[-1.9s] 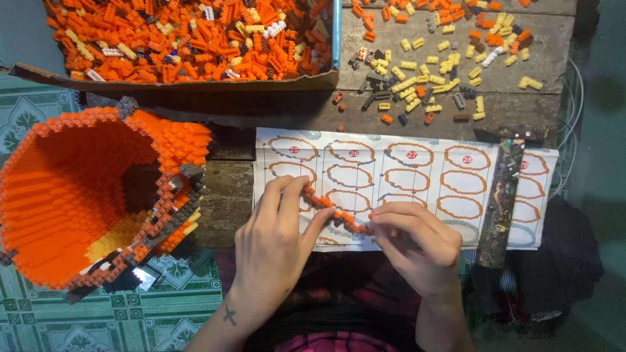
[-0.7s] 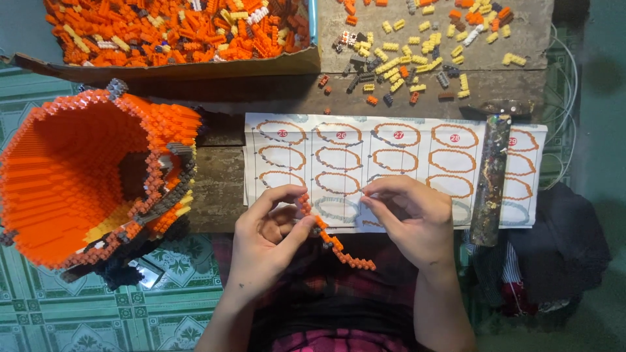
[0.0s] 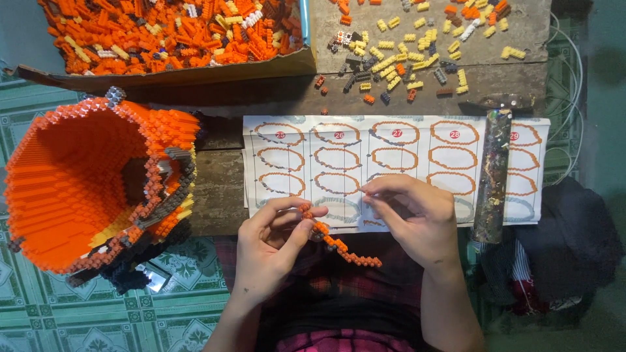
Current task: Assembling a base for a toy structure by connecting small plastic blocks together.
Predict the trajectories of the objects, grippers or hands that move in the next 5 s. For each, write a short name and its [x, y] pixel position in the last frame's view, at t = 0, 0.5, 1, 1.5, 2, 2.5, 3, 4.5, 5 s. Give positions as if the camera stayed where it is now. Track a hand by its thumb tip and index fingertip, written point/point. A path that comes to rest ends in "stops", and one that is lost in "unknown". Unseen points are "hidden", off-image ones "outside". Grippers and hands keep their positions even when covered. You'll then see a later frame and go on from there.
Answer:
curved strip of orange and grey blocks: [335, 243] [338, 248] [344, 250] [350, 264] [349, 261] [345, 266] [345, 266] [313, 236] [311, 233]
tiny orange block: hidden hidden hidden hidden hidden hidden [364, 194] [346, 182] [321, 188]
left hand: [310, 222]/[308, 208] [313, 223]/[313, 205] [315, 225]/[308, 197] [324, 232]/[320, 199] [325, 232]/[320, 214] [320, 229]/[318, 224] [317, 230]/[319, 228] [317, 202]/[320, 201] [324, 204]/[327, 195]
right hand: [366, 202]/[370, 191] [365, 200]/[368, 193] [367, 197]/[368, 189] [370, 195]/[369, 189] [368, 196]/[367, 191] [367, 196]/[367, 195] [368, 197]/[368, 195] [351, 190]/[351, 182] [330, 195]/[329, 185]

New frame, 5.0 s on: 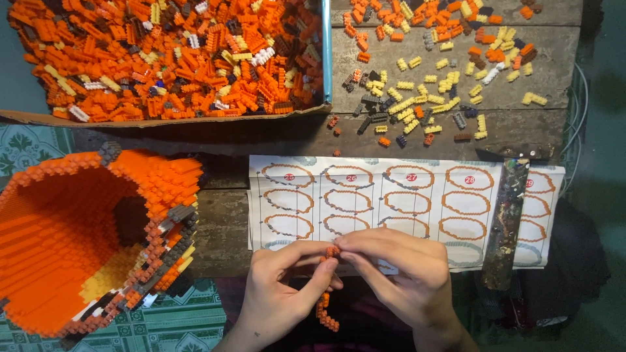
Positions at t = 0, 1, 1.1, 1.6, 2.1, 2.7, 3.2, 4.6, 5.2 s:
tiny orange block: [335, 153] [335, 153] [335, 153] [335, 153] [335, 153] [335, 153] [335, 153] [352, 234] [339, 246]
left hand: [337, 263]/[340, 251] [339, 264]/[342, 252] [339, 263]/[341, 252] [342, 264]/[343, 252] [345, 261]/[345, 251] [347, 262]/[346, 251] [324, 257]/[326, 257] [327, 257]/[340, 245] [333, 259]/[342, 245]
right hand: [344, 256]/[343, 245] [348, 256]/[347, 246] [349, 256]/[349, 247] [351, 255]/[351, 246] [353, 254]/[355, 245] [352, 254]/[355, 249] [352, 164]/[350, 155] [359, 238]/[359, 237] [348, 248]/[346, 244]

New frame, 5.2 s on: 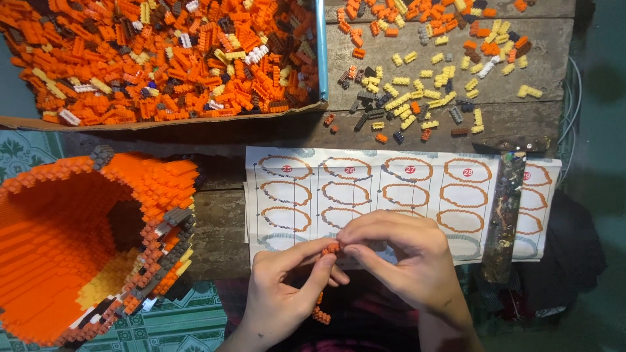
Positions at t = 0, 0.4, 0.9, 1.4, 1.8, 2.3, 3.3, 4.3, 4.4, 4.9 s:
curved strip of orange and grey blocks: [319, 296] [320, 298] [318, 298] [319, 264] [308, 257] [306, 261] [313, 264] stops
small dark orange block: [329, 119] [329, 119] [329, 119] [329, 119] [329, 119] [330, 162] [333, 245] stops
left hand: [332, 258]/[340, 243] [336, 258]/[342, 242] [335, 257]/[342, 241] [334, 260]/[339, 244] [315, 256]/[325, 252] [316, 256]/[323, 260] [326, 252]/[328, 235] [331, 257]/[335, 246] stops
right hand: [346, 246]/[345, 243] [344, 244]/[343, 241] [343, 246]/[345, 245] [339, 250]/[341, 251] [337, 137]/[344, 120] [322, 127]/[328, 120] [344, 254]/[339, 247] stops

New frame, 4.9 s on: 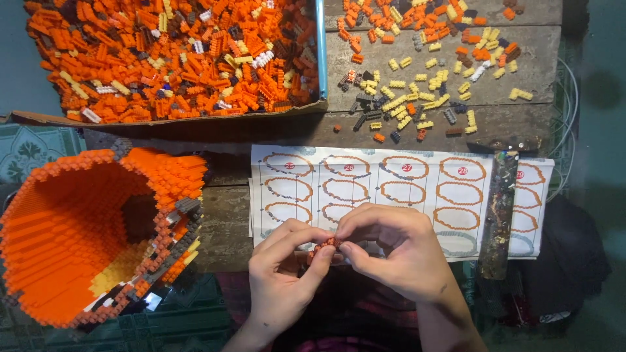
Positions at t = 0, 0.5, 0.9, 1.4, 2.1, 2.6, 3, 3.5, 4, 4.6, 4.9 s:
curved strip of orange and grey blocks: [313, 256] [314, 254] [316, 254] [330, 255] [333, 225] [334, 224] [336, 226] [341, 230] stops
short bright orange block: [379, 137] [379, 137] [379, 137] [379, 137] [379, 137] [379, 137] [379, 137] [379, 137] [382, 138] [400, 204] [388, 212]
left hand: [331, 247]/[333, 237] [330, 247]/[332, 235] [334, 245]/[336, 239] [311, 228]/[302, 219] [305, 218]/[302, 197] [296, 217]/[289, 193] [298, 216]/[295, 196] [321, 207]/[304, 187] [307, 204]/[299, 182] [292, 212]/[304, 178] [311, 205]/[299, 183]
right hand: [341, 246]/[338, 238] [337, 249]/[337, 237] [339, 248]/[339, 237] [344, 269]/[347, 249] [349, 238]/[352, 230] [359, 248]/[359, 235] [362, 253]/[364, 247] [390, 228]/[391, 206] [381, 153]/[392, 135] [400, 217]/[402, 212] [392, 223]/[391, 212]

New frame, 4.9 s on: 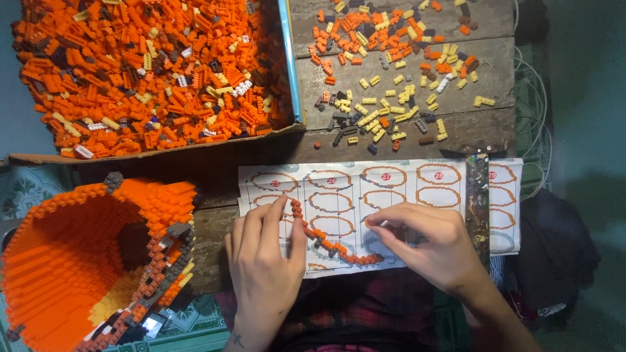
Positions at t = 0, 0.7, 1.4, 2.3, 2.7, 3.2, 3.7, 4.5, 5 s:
curved strip of orange and grey blocks: [326, 243] [307, 266] [312, 290] [309, 292] [306, 277] [302, 277] [301, 274] [286, 290] [278, 283]
short bright orange block: [369, 222] [355, 222] [324, 227] [319, 233] [320, 235] [319, 235] [320, 235] [292, 248] [280, 239]
short bright orange block: [356, 61] [356, 61] [356, 61] [356, 61] [356, 61] [356, 61] [356, 61] [356, 61] [360, 80]
left hand: [296, 221]/[283, 200] [298, 240]/[292, 223] [319, 249]/[318, 235] [320, 249]/[320, 235] [322, 251]/[320, 238] [319, 248]/[321, 237] [319, 249]/[320, 238] [291, 253]/[291, 257] [278, 241]/[282, 245]
right hand: [374, 232]/[371, 222] [358, 230]/[359, 223] [329, 232]/[329, 226] [322, 237]/[323, 231] [323, 241]/[324, 237] [325, 236]/[324, 235] [323, 240]/[326, 237] [366, 77]/[368, 73] [366, 81]/[369, 85]

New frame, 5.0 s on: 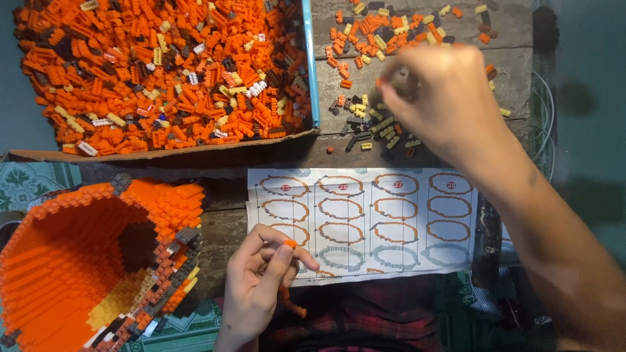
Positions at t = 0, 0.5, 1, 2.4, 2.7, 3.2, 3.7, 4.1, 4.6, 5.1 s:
curved strip of orange and grey blocks: [286, 288] [305, 285] [303, 284] [294, 275] [296, 272] [297, 275] [303, 275] [304, 274] [294, 272] [318, 292]
short bright orange block: [290, 243] [311, 245] [321, 246] [318, 244] [320, 249] [322, 256] [327, 260] [326, 258] [309, 250] [320, 240]
short bright orange block: [379, 84] [357, 232] [331, 241] [322, 241] [322, 249] [326, 257] [330, 258] [329, 258] [314, 249] [327, 237]
left hand: [287, 246]/[292, 250] [311, 251]/[320, 250] [320, 256]/[331, 246] [321, 255]/[330, 242] [324, 256]/[329, 252] [324, 264]/[329, 256] [330, 270]/[335, 264] [329, 265]/[332, 263] [311, 256]/[314, 255] [324, 248]/[325, 245]
right hand: [384, 85]/[388, 90] [359, 248]/[357, 234] [337, 247]/[335, 242] [327, 250]/[327, 244] [328, 258]/[329, 253] [334, 264]/[332, 256] [338, 264]/[339, 261] [337, 270]/[336, 258] [414, 117]/[413, 114] [407, 170]/[411, 158]

